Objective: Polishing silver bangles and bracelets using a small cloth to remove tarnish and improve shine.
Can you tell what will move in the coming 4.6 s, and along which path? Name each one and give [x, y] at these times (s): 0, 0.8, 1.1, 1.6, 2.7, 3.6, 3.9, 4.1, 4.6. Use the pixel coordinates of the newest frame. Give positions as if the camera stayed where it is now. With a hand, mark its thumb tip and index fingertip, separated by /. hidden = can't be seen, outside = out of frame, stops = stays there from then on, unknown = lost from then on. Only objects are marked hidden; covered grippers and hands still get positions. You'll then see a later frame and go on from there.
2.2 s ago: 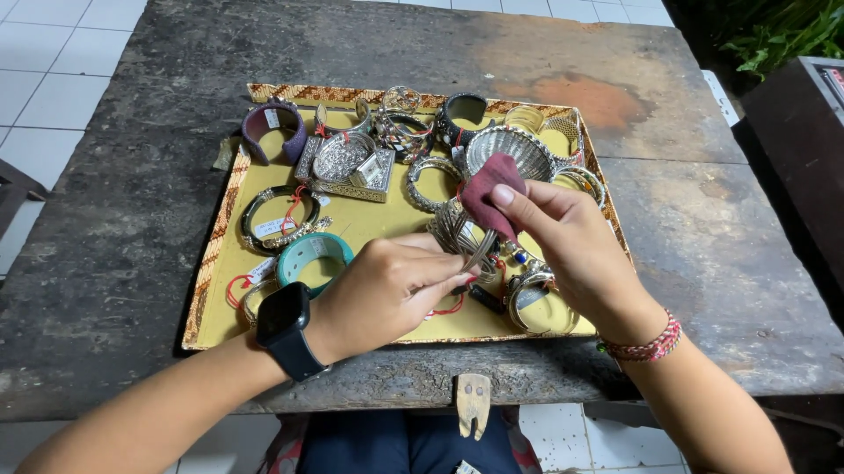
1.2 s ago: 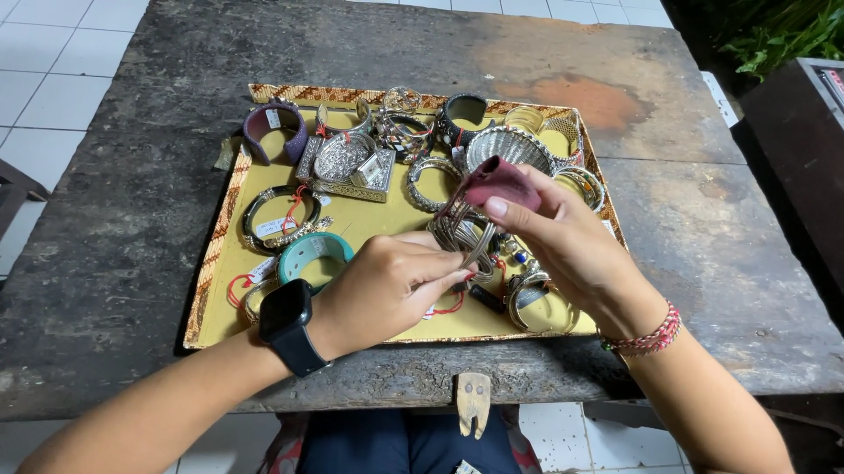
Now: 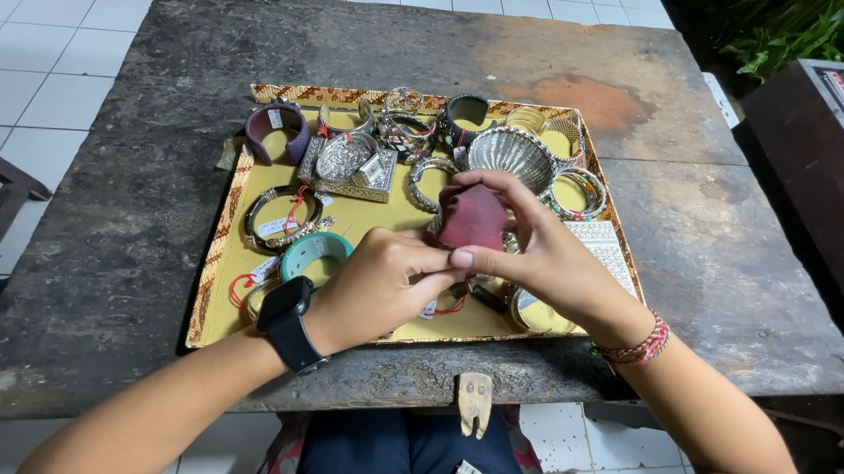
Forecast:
bunch of thin silver bangles: [443, 232] [466, 229] [463, 235] [459, 266] [457, 225] [466, 222] [443, 233] [438, 225] [455, 238]
small maroon polishing cloth: [471, 219] [552, 168] [536, 160] [480, 241] [465, 267] [451, 291] [458, 284] [448, 278] [452, 283]
left hand: [460, 270]/[450, 285] [440, 226]/[459, 221] [435, 227]/[455, 240] [438, 230]/[450, 233] [449, 248]/[449, 259] [449, 239]/[460, 223] [417, 208]/[442, 200] [413, 189]/[426, 180] [442, 240]/[455, 223]
right hand: [456, 258]/[452, 183] [576, 123]/[535, 174] [559, 137]/[537, 129] [527, 228]/[456, 213] [478, 244]/[464, 233] [461, 259]/[460, 277] [474, 259]/[465, 268] [482, 268]/[475, 269] [466, 258]/[459, 266]

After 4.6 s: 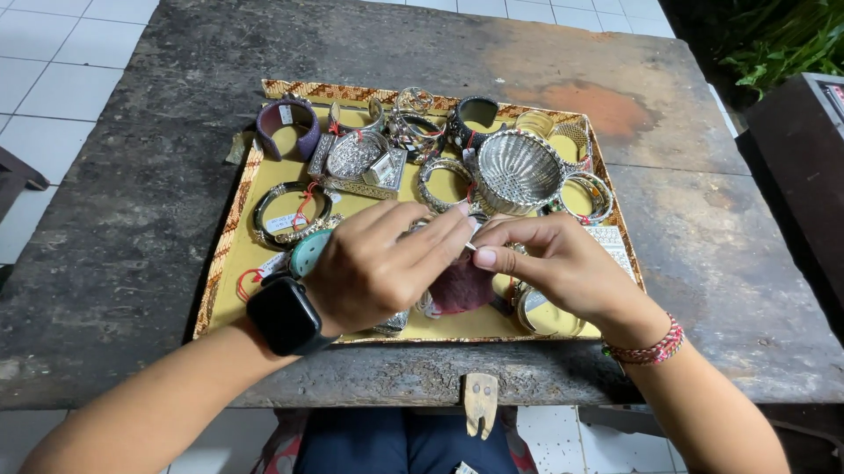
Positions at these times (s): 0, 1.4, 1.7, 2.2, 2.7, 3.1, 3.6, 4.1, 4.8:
bunch of thin silver bangles: [467, 240] [454, 214] [459, 245] [469, 245] [454, 276] [453, 271] [454, 270] [439, 295] [450, 266]
small maroon polishing cloth: [462, 284] [487, 227] [497, 214] [479, 196] [477, 236] [488, 274] [500, 284] [491, 301] [494, 281]
left hand: [456, 241]/[468, 225] [432, 197]/[436, 186] [446, 237]/[460, 234] [472, 265]/[482, 282] [460, 240]/[464, 265] [463, 243]/[454, 281] [451, 217]/[473, 250] [467, 254]/[468, 286] [453, 207]/[475, 238]
right hand: [476, 260]/[468, 267] [504, 208]/[495, 212] [508, 191]/[487, 188] [510, 208]/[495, 195] [490, 242]/[475, 221] [490, 248]/[482, 256] [508, 241]/[499, 259] [488, 261]/[482, 283] [503, 241]/[491, 262]

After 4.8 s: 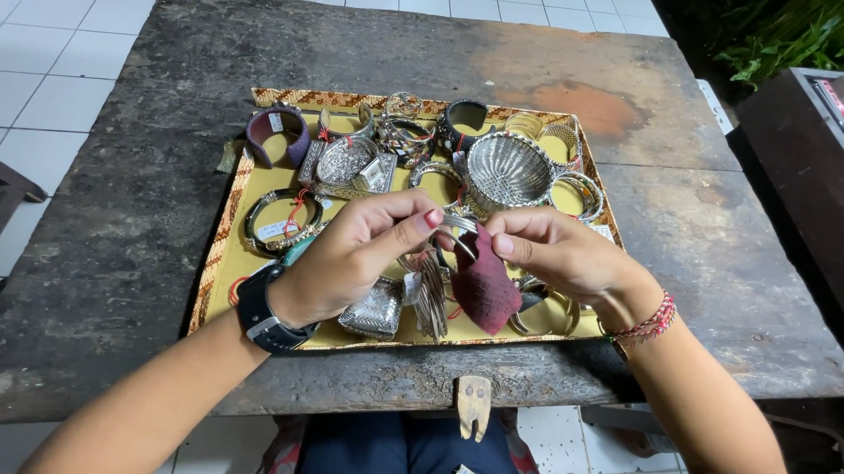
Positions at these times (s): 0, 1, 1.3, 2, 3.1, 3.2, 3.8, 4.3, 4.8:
bunch of thin silver bangles: [438, 270] [438, 275] [428, 297] [455, 264] [456, 270] [456, 270] [457, 278] stops
small maroon polishing cloth: [484, 283] [474, 288] [466, 292] [492, 290] [499, 286] [497, 284] [498, 294] stops
left hand: [437, 211]/[460, 241] [442, 223]/[454, 250] [453, 241]/[450, 260] [436, 214]/[450, 246] [446, 234]/[454, 280] [445, 232]/[450, 279] [453, 244]/[455, 284] [455, 256]/[460, 290] [455, 258]/[459, 293]
right hand: [492, 244]/[481, 264] [482, 248]/[477, 269] [475, 255]/[470, 280] [495, 253]/[486, 272] [514, 231]/[497, 269] [514, 226]/[495, 267] [507, 246]/[489, 271] [494, 250]/[484, 278] [497, 254]/[487, 283]

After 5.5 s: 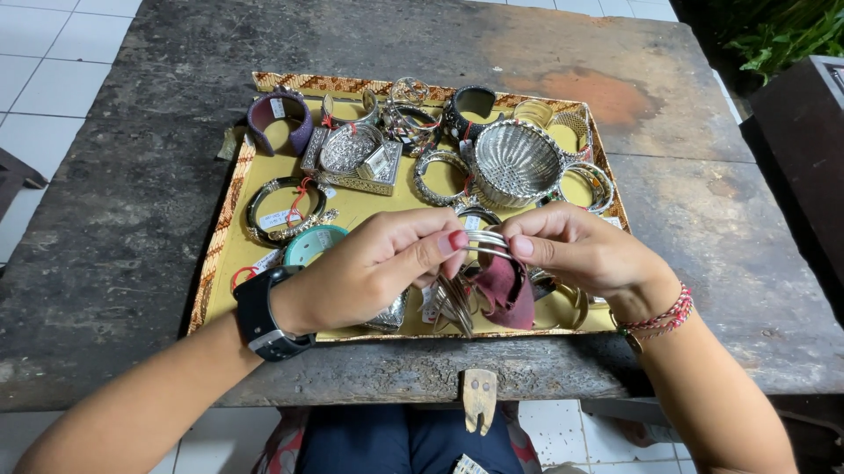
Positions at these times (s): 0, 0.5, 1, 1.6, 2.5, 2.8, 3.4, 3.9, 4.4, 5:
bunch of thin silver bangles: [467, 271] [467, 272] [467, 274] [471, 261] [459, 266] [450, 279] [469, 269] [466, 274] [471, 277] [479, 280]
small maroon polishing cloth: [506, 288] [504, 292] [506, 295] [517, 272] [495, 272] [495, 279] [519, 280] [502, 288] [510, 286] [517, 296]
left hand: [458, 234]/[465, 280] [458, 236]/[459, 283] [463, 241]/[464, 284] [446, 209]/[462, 256] [454, 231]/[482, 257] [460, 237]/[478, 266] [459, 242]/[475, 278] [469, 256]/[472, 296] [463, 258]/[482, 292] [462, 268]/[469, 307]
right hand: [519, 245]/[512, 274] [516, 248]/[504, 274] [515, 247]/[506, 276] [530, 224]/[517, 254] [490, 233]/[488, 264] [488, 238]/[490, 269] [514, 231]/[510, 266] [490, 259]/[495, 291] [497, 251]/[498, 283] [518, 268]/[530, 287]

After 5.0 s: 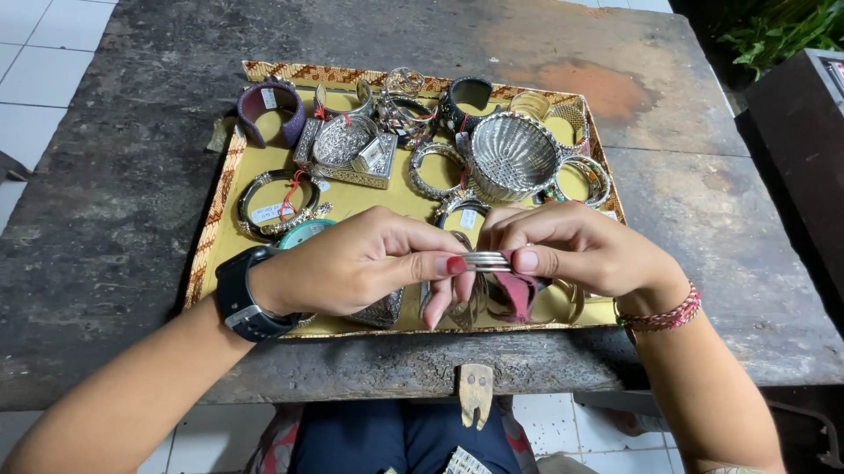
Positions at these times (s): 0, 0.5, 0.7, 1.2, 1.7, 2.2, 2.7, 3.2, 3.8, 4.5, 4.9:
bunch of thin silver bangles: [477, 276] [480, 272] [477, 273] [486, 264] [475, 258] [464, 267] [482, 251] [465, 255] [463, 233] [448, 244] [444, 282]
small maroon polishing cloth: [516, 292] [522, 292] [503, 288] [542, 292] [517, 289] [488, 295] [536, 278] [508, 276] [512, 257] [489, 257] [476, 280]
left hand: [461, 265]/[468, 304] [462, 259]/[480, 284] [474, 262]/[479, 293] [460, 255]/[475, 286] [460, 247]/[466, 279] [469, 262]/[447, 312] [449, 241]/[470, 273] [457, 239]/[471, 271] [442, 202]/[462, 232] [439, 197]/[464, 168] [464, 231]/[470, 194]
right hand: [517, 265]/[529, 284] [530, 257]/[539, 281] [500, 254]/[508, 282] [542, 256]/[549, 273] [521, 254]/[530, 277] [490, 265]/[495, 289] [539, 243]/[529, 270] [513, 237]/[519, 269] [521, 213]/[512, 242] [502, 218]/[501, 242] [484, 245]/[484, 266]

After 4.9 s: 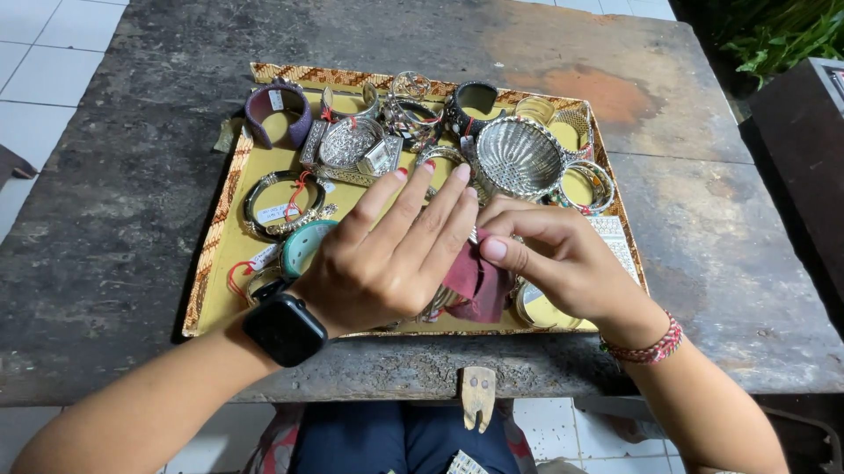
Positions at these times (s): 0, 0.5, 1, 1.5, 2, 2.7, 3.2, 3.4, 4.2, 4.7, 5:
bunch of thin silver bangles: [446, 283] [439, 257] [444, 257] [502, 170] [496, 172] [496, 174] [495, 174] [494, 176] [491, 177] [496, 176] [498, 173]
small maroon polishing cloth: [477, 282] [465, 280] [473, 268] [488, 239] [467, 236] [466, 235] [465, 233] [465, 238] [464, 239] [468, 238] [475, 213]
left hand: [466, 233]/[472, 196] [433, 192]/[441, 177] [438, 198]/[468, 158] [452, 258]/[469, 228] [456, 240]/[453, 239] [463, 261]/[454, 243] [457, 251]/[456, 240] [460, 258]/[458, 241] [461, 256]/[458, 241] [461, 266]/[463, 242] [465, 245]/[459, 240]
right hand: [486, 247]/[486, 268] [473, 248]/[492, 272] [490, 234]/[493, 256] [505, 209]/[504, 218] [476, 241]/[476, 227] [489, 227]/[481, 224] [489, 226]/[481, 223] [487, 230]/[488, 231] [485, 229]/[489, 233] [487, 231]/[493, 238] [503, 203]/[492, 218]

